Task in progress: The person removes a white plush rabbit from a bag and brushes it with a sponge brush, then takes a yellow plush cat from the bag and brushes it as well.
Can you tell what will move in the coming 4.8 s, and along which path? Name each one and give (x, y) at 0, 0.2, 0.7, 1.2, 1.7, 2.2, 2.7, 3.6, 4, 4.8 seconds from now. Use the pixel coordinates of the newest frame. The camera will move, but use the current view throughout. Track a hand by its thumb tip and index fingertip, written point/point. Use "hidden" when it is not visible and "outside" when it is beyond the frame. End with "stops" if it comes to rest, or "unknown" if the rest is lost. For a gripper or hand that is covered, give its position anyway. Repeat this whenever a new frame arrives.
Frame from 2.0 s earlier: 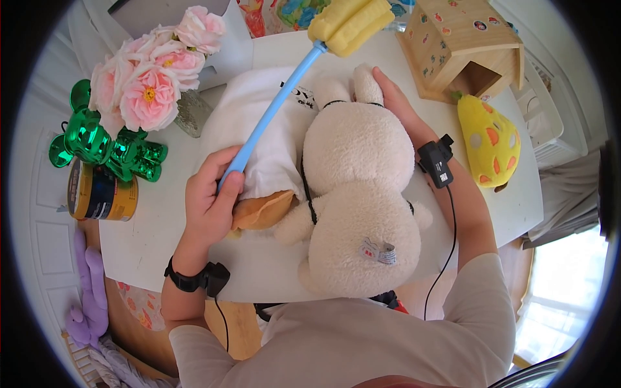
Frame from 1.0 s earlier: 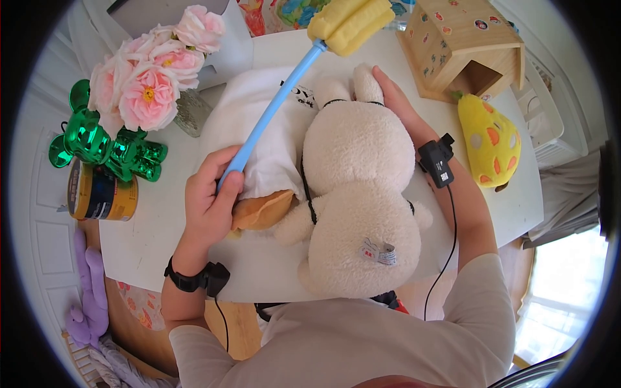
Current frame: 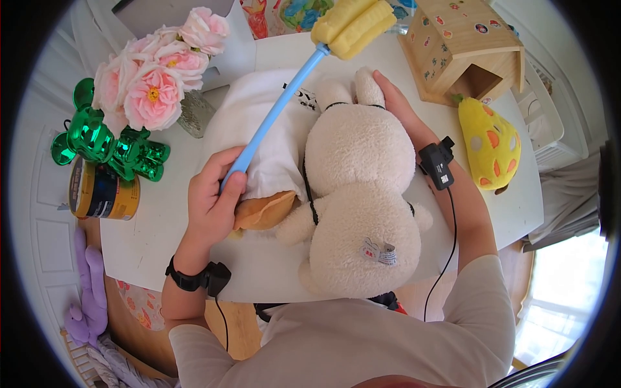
right hand: (376, 71)/(359, 85) (376, 71)/(358, 85) (377, 71)/(359, 85) (376, 71)/(358, 86) (376, 72)/(358, 86) (376, 71)/(358, 86) (375, 72)/(356, 90) (392, 68)/(356, 80) stops

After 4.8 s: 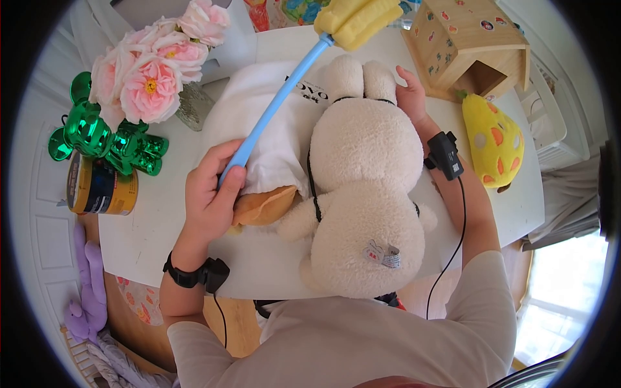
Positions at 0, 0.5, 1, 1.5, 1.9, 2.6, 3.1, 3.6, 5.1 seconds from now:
yellow sponge brush with blue handle: (293, 80) (293, 79) (294, 79) (294, 80) (294, 80) (297, 85) (308, 113) (283, 82) (324, 92)
left hand: (240, 167)/(244, 144) (240, 166)/(244, 143) (240, 166)/(244, 143) (242, 167)/(245, 144) (240, 168)/(244, 145) (228, 170)/(239, 147) (221, 166)/(230, 142) (225, 164)/(232, 141) (254, 163)/(265, 139)
right hand: (396, 66)/(359, 73) (396, 65)/(359, 73) (399, 63)/(363, 73) (397, 65)/(361, 74) (395, 66)/(360, 76) (380, 78)/(356, 84) (381, 83)/(357, 79) (380, 81)/(358, 75) (407, 60)/(357, 70)

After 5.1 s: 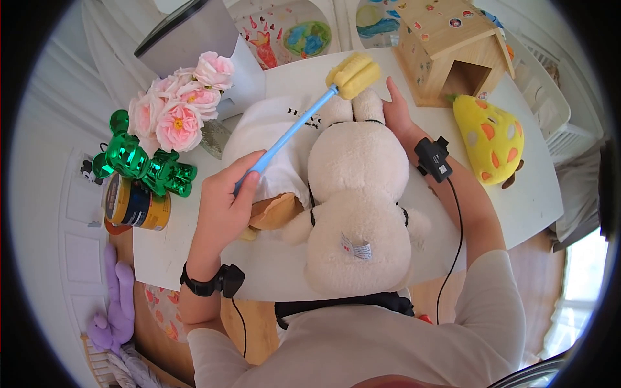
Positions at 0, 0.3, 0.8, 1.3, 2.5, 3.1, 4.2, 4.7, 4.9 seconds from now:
yellow sponge brush with blue handle: (305, 118) (291, 103) (288, 117) (297, 118) (296, 143) (300, 124) (285, 147) (291, 188) (276, 185)
left hand: (256, 177)/(264, 159) (249, 171)/(255, 151) (237, 170)/(241, 148) (237, 169)/(245, 147) (219, 186)/(224, 167) (240, 170)/(245, 153) (219, 192)/(218, 183) (216, 233)/(209, 219) (210, 238)/(204, 226)
right hand: (387, 77)/(348, 95) (385, 77)/(346, 94) (385, 79)/(347, 95) (385, 80)/(349, 94) (367, 84)/(346, 97) (370, 86)/(349, 97) (369, 85)/(344, 97) (365, 87)/(344, 97) (360, 97)/(348, 94)

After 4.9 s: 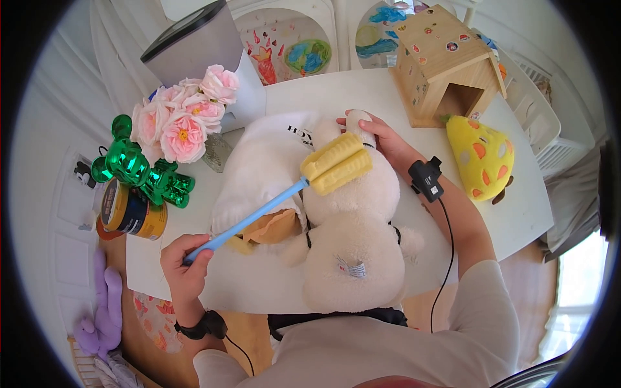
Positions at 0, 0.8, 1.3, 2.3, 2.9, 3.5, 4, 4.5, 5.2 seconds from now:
yellow sponge brush with blue handle: (278, 201) (307, 215) (317, 211) (298, 213) (294, 213) (267, 205) (290, 223) (274, 200) (301, 202)
left hand: (212, 250)/(205, 238) (242, 257)/(243, 251) (254, 261)/(263, 263) (252, 259)/(262, 261) (246, 264)/(256, 265) (226, 258)/(232, 258) (236, 261)/(241, 258) (232, 255)/(240, 257) (283, 289)/(275, 253)
right hand: (359, 118)/(347, 114) (349, 126)/(344, 119) stops

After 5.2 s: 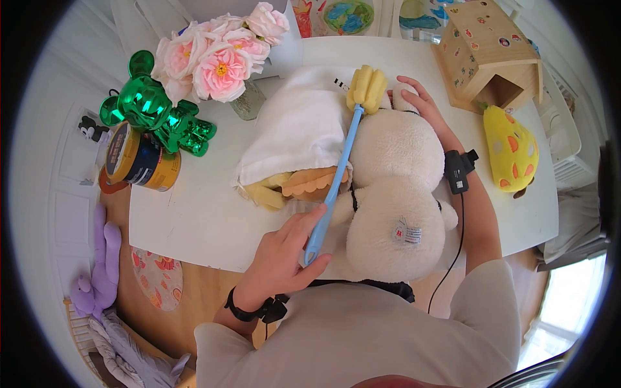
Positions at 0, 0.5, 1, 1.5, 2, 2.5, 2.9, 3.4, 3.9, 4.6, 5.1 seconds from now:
yellow sponge brush with blue handle: (344, 160) (352, 165) (352, 165) (352, 165) (352, 165) (352, 165) (352, 165) (352, 165) (342, 164) (302, 156) (278, 200)
left hand: (323, 253)/(319, 212) (261, 324)/(249, 313) (291, 332)/(284, 324) (293, 318)/(288, 311) (295, 305)/(291, 298) (292, 307)/(290, 302) (290, 310)/(288, 304) (249, 303)/(260, 303) (320, 243)/(322, 222) (266, 261)/(269, 235) (225, 259)/(230, 256)
right hand: (404, 89)/(396, 80) (403, 90)/(394, 81) (402, 90)/(393, 81) (404, 89)/(394, 81) (402, 90)/(394, 81) (403, 90)/(397, 81) (406, 92)/(398, 85) (413, 98)/(405, 89) (412, 97)/(405, 88) (413, 94)/(413, 81) (451, 146)/(444, 107)

